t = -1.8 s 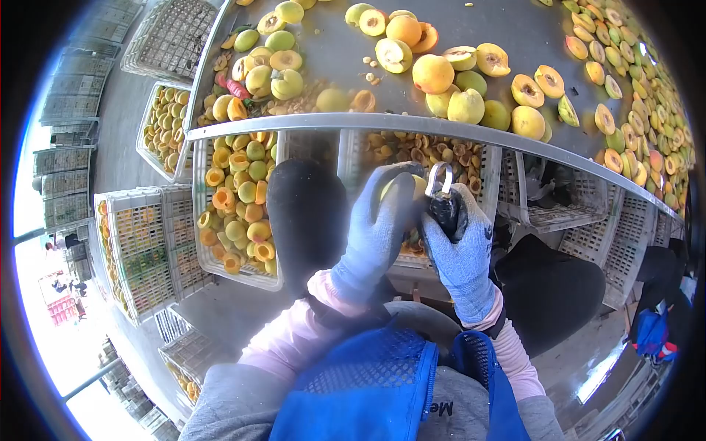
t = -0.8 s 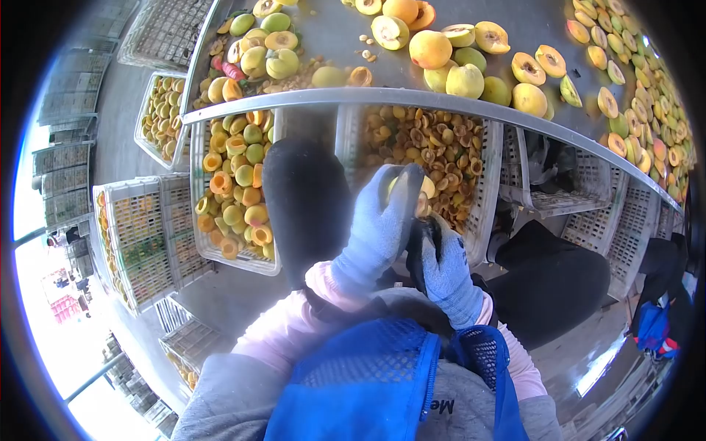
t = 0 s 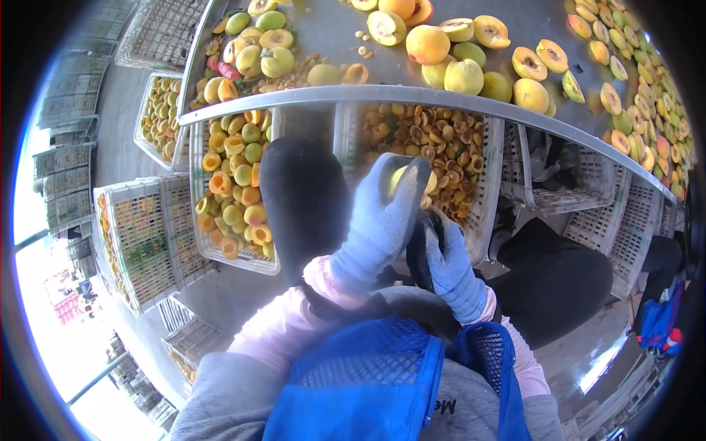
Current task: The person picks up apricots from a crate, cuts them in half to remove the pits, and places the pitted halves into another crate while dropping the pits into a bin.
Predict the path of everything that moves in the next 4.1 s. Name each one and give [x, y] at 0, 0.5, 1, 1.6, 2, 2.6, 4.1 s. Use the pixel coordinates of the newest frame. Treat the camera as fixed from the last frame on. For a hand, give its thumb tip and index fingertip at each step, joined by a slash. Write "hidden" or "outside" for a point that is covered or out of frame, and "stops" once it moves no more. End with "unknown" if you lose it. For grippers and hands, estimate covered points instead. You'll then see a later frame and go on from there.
metal pitting tool with black handle: [428, 220] [421, 230] [411, 240] [418, 219] [423, 199] [473, 130] [420, 201]
yellow-green apricot half: [413, 182] [421, 184] [418, 209] [240, 202] hidden hidden hidden
pale yellow apricot half: [386, 28] [386, 28] [386, 28] [386, 28] [387, 27] [418, 140] [412, 173]
left hand: [421, 169]/[421, 170] [429, 182]/[432, 172] [421, 210]/[429, 198] [224, 192]/[236, 183] [382, 35]/[369, 1] [428, 140]/[420, 108] [396, 160]/[400, 146]
right hand: [411, 241]/[412, 207] [430, 212]/[403, 241] [422, 223]/[410, 262] [432, 211]/[412, 239] [427, 199]/[406, 225] [441, 150]/[435, 129] [413, 224]/[430, 195]

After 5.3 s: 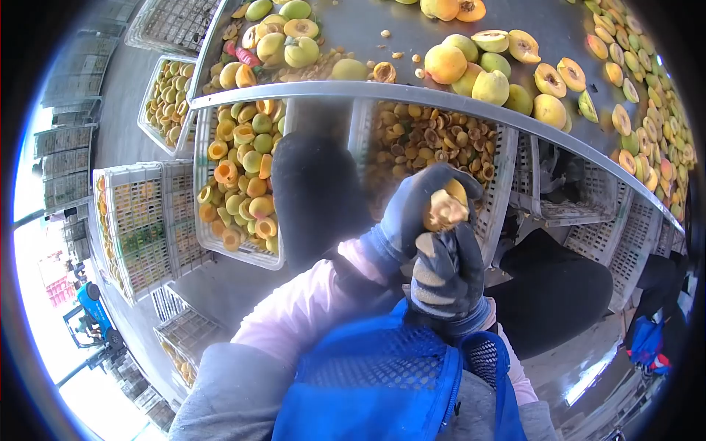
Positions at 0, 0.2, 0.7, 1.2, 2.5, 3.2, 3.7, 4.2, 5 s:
metal pitting tool with black handle: [448, 232] [450, 210] [448, 208] [509, 163] [436, 209] [434, 246] [433, 232] [421, 240] [422, 211]
pale yellow apricot half: [446, 205] [407, 190] hidden hidden hidden hidden hidden hidden hidden
large orange-yellow apricot half: [445, 64] [445, 64] [445, 64] [468, 91] [434, 187] [441, 200] [428, 192] [432, 211] [247, 211]
left hand: [451, 184]/[465, 188] [408, 181]/[419, 165] [289, 114]/[289, 112] [487, 99]/[471, 55] [437, 162]/[449, 168] [460, 203]/[463, 190] [449, 196]/[451, 189] [440, 193]/[452, 200] [221, 204]/[235, 183]
right hand: [469, 221]/[448, 262] [467, 205]/[449, 226] [460, 201]/[437, 227] [513, 169]/[476, 189] [439, 225]/[444, 197] [420, 258]/[419, 233] [428, 227]/[414, 244] [436, 230]/[415, 268] [422, 219]/[407, 241]

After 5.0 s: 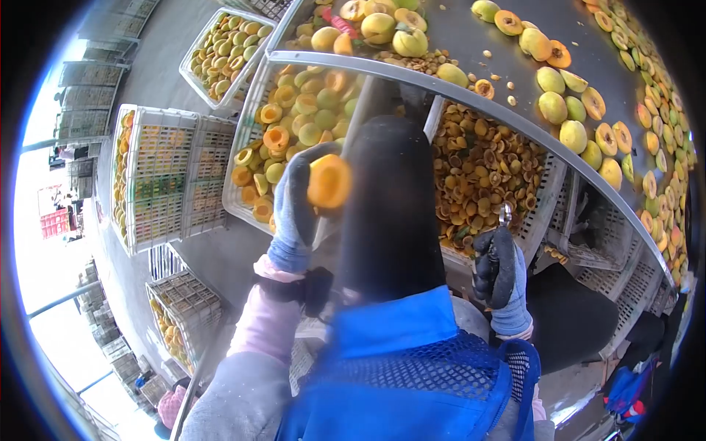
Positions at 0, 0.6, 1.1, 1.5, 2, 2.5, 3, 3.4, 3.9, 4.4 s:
metal pitting tool with black handle: [504, 224] [478, 222] [491, 222] [500, 221] [484, 216] hidden hidden hidden hidden hidden
large orange-yellow apricot half: [329, 182] [307, 206] hidden hidden hidden hidden hidden hidden hidden hidden
left hand: [314, 166]/[329, 148] [310, 240]/[302, 235] [310, 167]/[295, 152] [295, 182]/[270, 163] [308, 107]/[279, 97] [345, 106]/[343, 89] [282, 103]/[261, 93] [286, 98]/[275, 90] [276, 76]/[273, 68] [270, 112]/[262, 104]
right hand: [503, 231]/[484, 248] [476, 223]/[461, 240] [490, 225]/[476, 239] [496, 228]/[483, 238] [479, 219]/[470, 230] [449, 203]/[443, 219] [459, 213]/[449, 215] [433, 212]/[434, 196] [425, 190]/[427, 191] [434, 191]/[432, 194]

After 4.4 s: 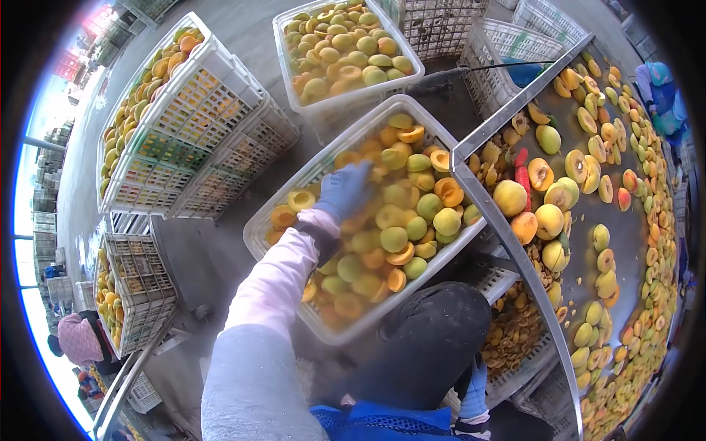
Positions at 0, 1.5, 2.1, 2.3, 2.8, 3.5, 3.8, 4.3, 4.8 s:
left hand: [374, 185]/[368, 165] [401, 182]/[400, 157] [379, 215]/[368, 186] [397, 167]/[388, 175] [423, 189]/[417, 156] [343, 193]/[323, 165] [323, 194]/[307, 166] [313, 210]/[301, 197] [371, 249]/[357, 224]
right hand: [472, 352]/[465, 347] [467, 350]/[462, 345] [466, 358]/[464, 351] [465, 356]/[461, 350] [461, 354]/[458, 348] [460, 357]/[458, 351] [459, 353]/[457, 345] [459, 363]/[455, 356] [458, 366]/[457, 359]

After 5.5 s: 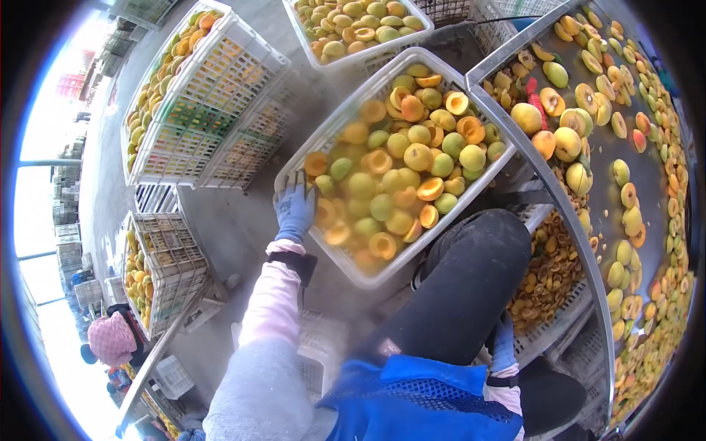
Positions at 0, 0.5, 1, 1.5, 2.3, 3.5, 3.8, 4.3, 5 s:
metal pitting tool with black handle: hidden hidden hidden hidden hidden [537, 340] [556, 340] [597, 352] [573, 364]
orange apricot half: [632, 222] [632, 222] [632, 222] [632, 222] [632, 222] [632, 222] [639, 215] [611, 343] [581, 348]
left hand: [315, 191]/[298, 171] [402, 204]/[386, 168] [432, 170]/[430, 141] [336, 218]/[319, 195] [408, 227]/[393, 189] [609, 252]/[607, 234] [629, 237]/[643, 226] [626, 346]/[623, 319] [593, 346]/[588, 335]
right hand: [495, 306]/[490, 300] [491, 308]/[488, 304] [501, 305]/[496, 305] [496, 309]/[492, 305] [491, 308]/[489, 302] [535, 346]/[525, 346] [554, 347]/[544, 346] [593, 367]/[597, 352] [567, 372]/[573, 364]

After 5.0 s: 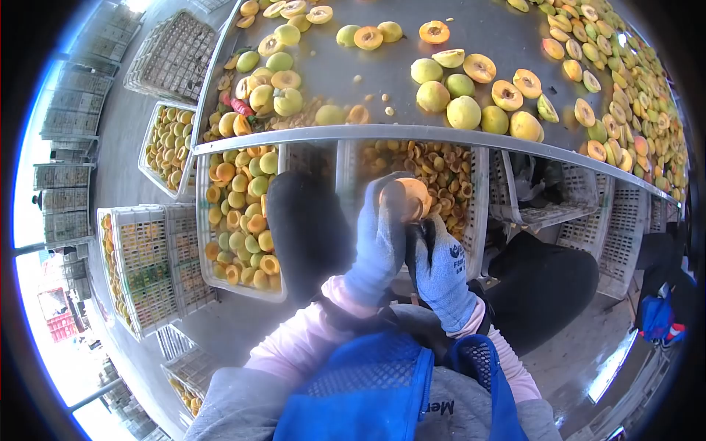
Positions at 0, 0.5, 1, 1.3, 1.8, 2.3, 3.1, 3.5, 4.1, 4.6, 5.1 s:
metal pitting tool with black handle: [415, 224] [419, 235] [416, 238] [414, 236] [400, 261] [418, 223] [396, 226] [386, 229] [380, 227] [405, 222] [448, 194]
orange apricot half: [409, 200] [409, 213] [407, 214] [410, 209] [399, 231] [358, 221] [249, 238] hidden hidden hidden hidden
left hand: [390, 189]/[403, 181] [402, 202]/[408, 197] [403, 204]/[405, 198] [423, 199]/[426, 197] [409, 229]/[417, 222] [346, 220]/[353, 203] [228, 233]/[243, 220] [270, 288]/[253, 272] [266, 251]/[242, 252] [257, 164]/[244, 150] [453, 112]/[447, 77]
right hand: [411, 238]/[419, 223] [416, 249]/[417, 229] [412, 249]/[412, 236] [408, 253]/[399, 247] [410, 250]/[402, 279] [409, 240]/[393, 249] [385, 235]/[384, 249] [376, 238]/[383, 247] [371, 238]/[378, 245] [400, 231]/[402, 242] [444, 201]/[431, 208]

